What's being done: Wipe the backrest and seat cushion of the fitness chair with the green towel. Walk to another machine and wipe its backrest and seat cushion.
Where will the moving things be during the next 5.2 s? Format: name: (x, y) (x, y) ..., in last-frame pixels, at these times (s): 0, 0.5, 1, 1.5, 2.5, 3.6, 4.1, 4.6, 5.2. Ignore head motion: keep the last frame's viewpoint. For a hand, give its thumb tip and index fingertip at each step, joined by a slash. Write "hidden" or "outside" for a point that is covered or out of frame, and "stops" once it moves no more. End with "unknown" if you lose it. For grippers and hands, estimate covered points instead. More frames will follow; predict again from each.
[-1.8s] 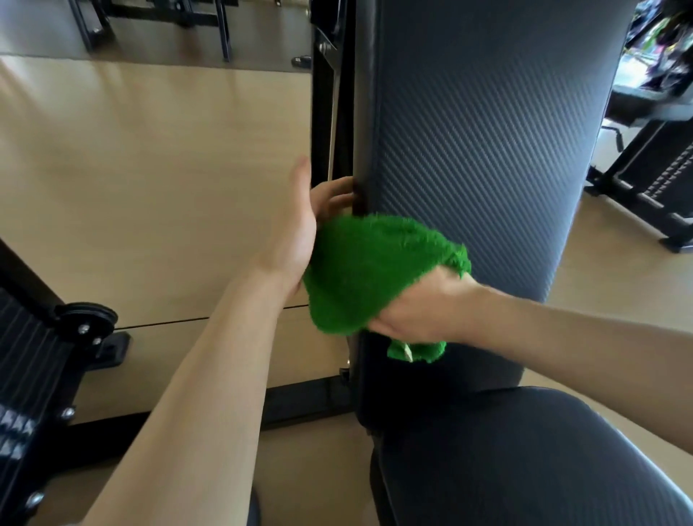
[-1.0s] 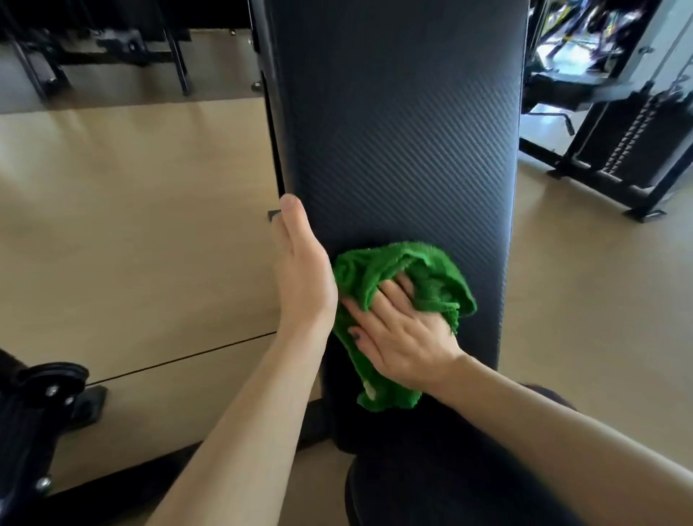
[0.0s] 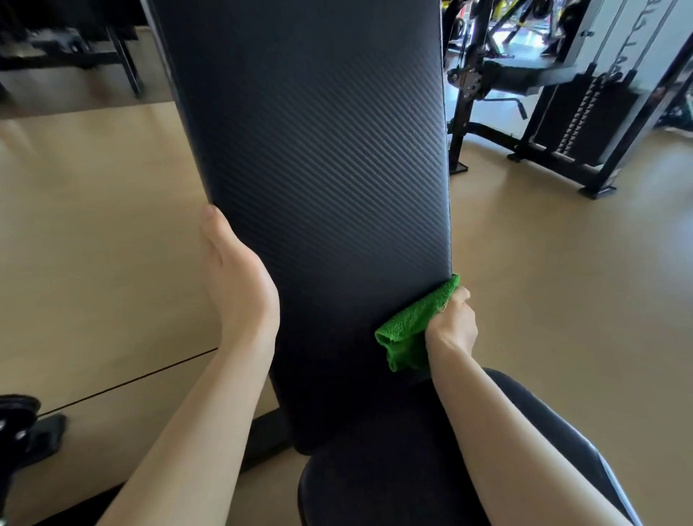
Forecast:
green towel: (414, 328) (416, 337) (421, 293) (370, 292) (312, 206) (298, 257) (333, 244) (448, 128) hidden
left hand: (201, 213)/(201, 207) (203, 215)/(202, 207) (205, 215)/(211, 201) (202, 210)/(234, 197) (208, 207)/(249, 204) (267, 212)/(278, 234) (340, 154)/(315, 176) (378, 67)/(342, 18) unknown
right hand: (462, 304)/(455, 300) (460, 295)/(430, 298) (479, 215)/(451, 224) (292, 300)/(299, 297) (249, 155)/(253, 182) (317, 136)/(286, 154) (354, 164)/(347, 167) (498, 87)/(499, 102) unknown

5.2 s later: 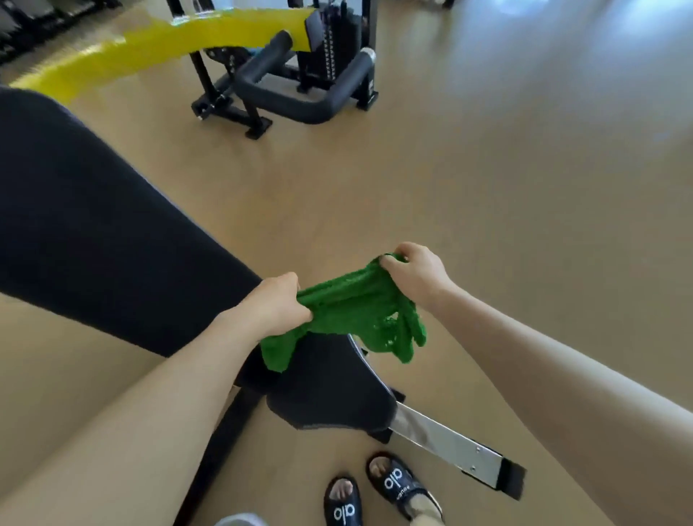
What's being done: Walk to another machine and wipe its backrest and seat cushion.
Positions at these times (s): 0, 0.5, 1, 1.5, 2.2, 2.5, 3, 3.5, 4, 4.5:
green towel: (352, 309) (554, 397) outside hidden hidden hidden hidden hidden hidden hidden
left hand: (308, 311)/(295, 297) (528, 371)/(553, 369) outside unknown
right hand: (385, 255)/(390, 267) (644, 381)/(624, 380) outside unknown

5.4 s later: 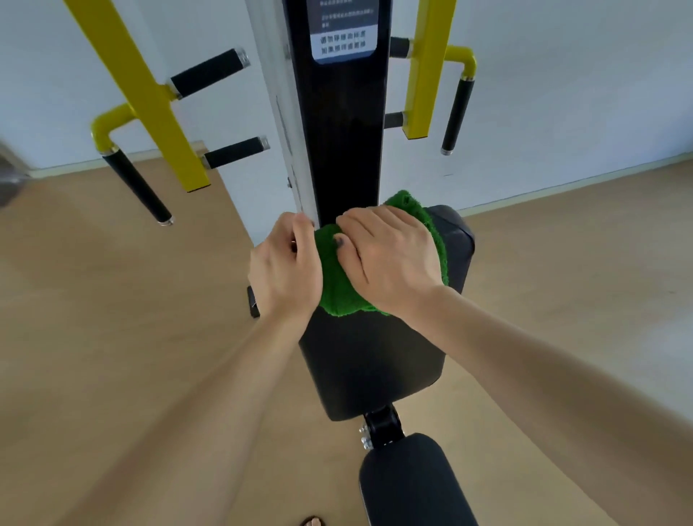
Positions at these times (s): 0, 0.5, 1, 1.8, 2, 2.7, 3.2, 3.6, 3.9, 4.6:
green towel: (368, 260) (422, 248) (426, 251) (422, 240) (441, 287) (409, 251) (431, 244) (437, 317) (436, 245) (436, 330)
left hand: (291, 216)/(312, 233) (291, 231)/(315, 240) (287, 239)/(313, 238) stops
right hand: (344, 224)/(346, 222) (426, 204)/(414, 208) (426, 209)/(411, 203) (471, 207)/(443, 196) (489, 269)/(452, 276) (377, 222)/(368, 220) (487, 226)/(461, 207) (465, 299)/(453, 300) (436, 207)/(413, 217) (464, 314)/(449, 316)

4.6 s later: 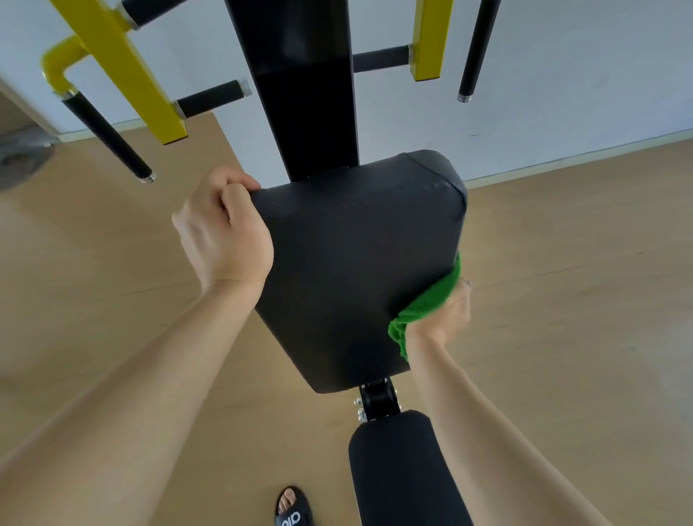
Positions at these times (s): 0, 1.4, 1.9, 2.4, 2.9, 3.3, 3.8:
green towel: (424, 306) (388, 194) (275, 251) (264, 247) (294, 225) (265, 268) (293, 194)
left hand: (222, 193)/(257, 189) (221, 191)/(263, 195) (171, 214)/(205, 213) (215, 212)/(219, 202) (268, 189)/(270, 180) (216, 265)/(237, 238) (246, 150)/(261, 159)
right hand: (459, 290)/(440, 291) (333, 152)/(342, 166) (212, 309)/(221, 293) (219, 133)/(212, 132) (319, 134)/(314, 163) (314, 130)/(324, 183) (321, 153)/(332, 183)

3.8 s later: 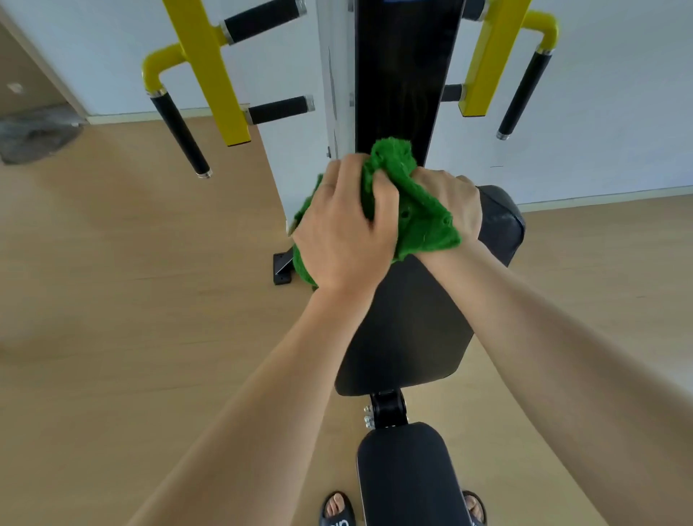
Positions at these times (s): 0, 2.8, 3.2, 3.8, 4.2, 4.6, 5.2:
green towel: (390, 212) hidden hidden (331, 382) (331, 319) (420, 216) (487, 299)

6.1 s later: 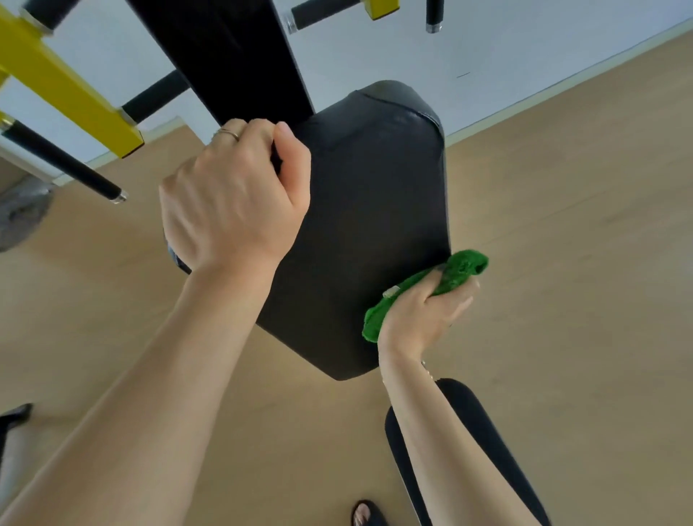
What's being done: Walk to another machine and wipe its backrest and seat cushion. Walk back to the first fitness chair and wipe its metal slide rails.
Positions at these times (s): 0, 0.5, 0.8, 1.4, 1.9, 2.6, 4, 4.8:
green towel: (422, 287) (438, 309) (405, 268) (445, 294) (445, 321) (405, 352) (108, 490) outside
left hand: (265, 122)/(259, 162) (268, 127)/(262, 157) (284, 128)/(285, 114) (460, 236)/(421, 220) (460, 239)/(426, 216) (367, 274)/(396, 228) (75, 454)/(117, 441) outside
right hand: (443, 275)/(444, 273) (462, 309)/(469, 309) (396, 265)/(412, 259) (443, 292)/(451, 291) (469, 324)/(458, 318) (427, 349)/(423, 344) (68, 476)/(103, 435) outside

